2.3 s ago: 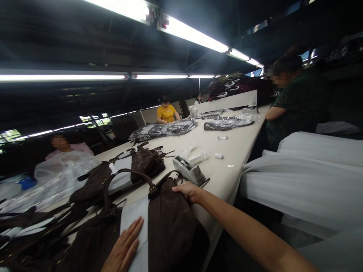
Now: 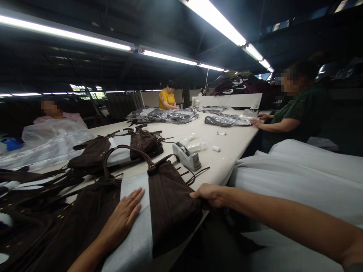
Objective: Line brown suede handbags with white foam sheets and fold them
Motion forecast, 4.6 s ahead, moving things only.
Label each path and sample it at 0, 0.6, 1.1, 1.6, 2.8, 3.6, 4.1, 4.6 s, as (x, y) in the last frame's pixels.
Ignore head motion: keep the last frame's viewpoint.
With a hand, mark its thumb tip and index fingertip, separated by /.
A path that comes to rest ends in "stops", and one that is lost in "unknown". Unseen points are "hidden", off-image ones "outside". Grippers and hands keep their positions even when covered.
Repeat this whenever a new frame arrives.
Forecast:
strip of clear tape: hidden hidden hidden hidden (201, 164) (144, 192) (150, 200) (149, 207)
right hand: (191, 198)/(192, 201) (190, 200)/(188, 211) (190, 194)/(188, 182) (178, 181)/(179, 181) (202, 162)/(203, 164) (135, 193)/(139, 195) (139, 205)/(145, 205) (142, 227)/(150, 220)

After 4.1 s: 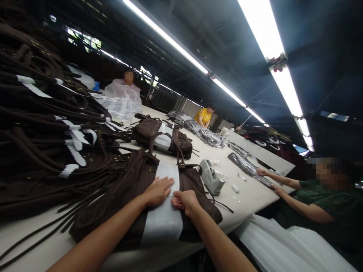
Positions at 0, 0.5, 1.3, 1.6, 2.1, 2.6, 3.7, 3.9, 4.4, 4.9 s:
strip of clear tape: hidden hidden (217, 175) (222, 176) (224, 196) (170, 189) (169, 202) (175, 194) stops
left hand: (171, 190)/(175, 182) (174, 191)/(176, 182) (172, 190)/(173, 179) (171, 190)/(173, 180) (174, 191)/(174, 181) (167, 187)/(174, 180) (169, 189)/(173, 179) (169, 188)/(173, 179) (164, 184)/(171, 177) (166, 183)/(172, 178)
right hand: (171, 191)/(174, 194) (170, 210)/(178, 210) (218, 176)/(221, 178) (226, 177)/(227, 181) (225, 188)/(223, 194) (171, 185)/(172, 188) (167, 214)/(172, 215) (194, 188)/(194, 191) (218, 175)/(221, 178) (224, 173)/(226, 176)

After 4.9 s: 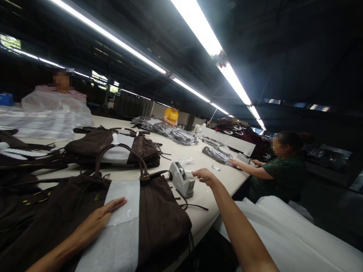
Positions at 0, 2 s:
strip of clear tape: (191, 174) (105, 228)
left hand: (115, 210)/(127, 200) (118, 220)/(123, 201)
right hand: (192, 173)/(194, 175) (101, 235)/(112, 229)

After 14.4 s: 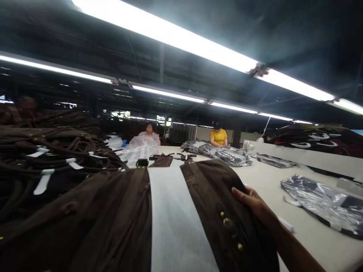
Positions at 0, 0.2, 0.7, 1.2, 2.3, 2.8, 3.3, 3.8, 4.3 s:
brown suede handbag with white foam band: (173, 215) (181, 159) (177, 171) (179, 171) (177, 172) (178, 173) (177, 174) (177, 174) (180, 173)
right hand: (231, 188)/(224, 188) (217, 144)/(215, 146) unknown

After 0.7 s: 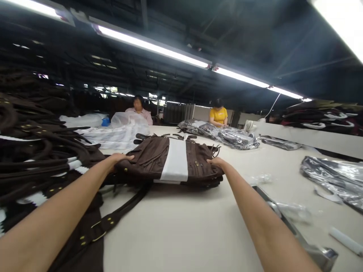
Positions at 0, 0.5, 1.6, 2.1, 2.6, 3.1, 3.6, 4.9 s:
left hand: (140, 158)/(133, 159) (142, 152)/(138, 150) (133, 157)/(136, 158) (133, 164)/(131, 165) (136, 172)/(141, 169) (142, 172)/(148, 172) (135, 172)/(135, 177) (136, 169)/(135, 172)

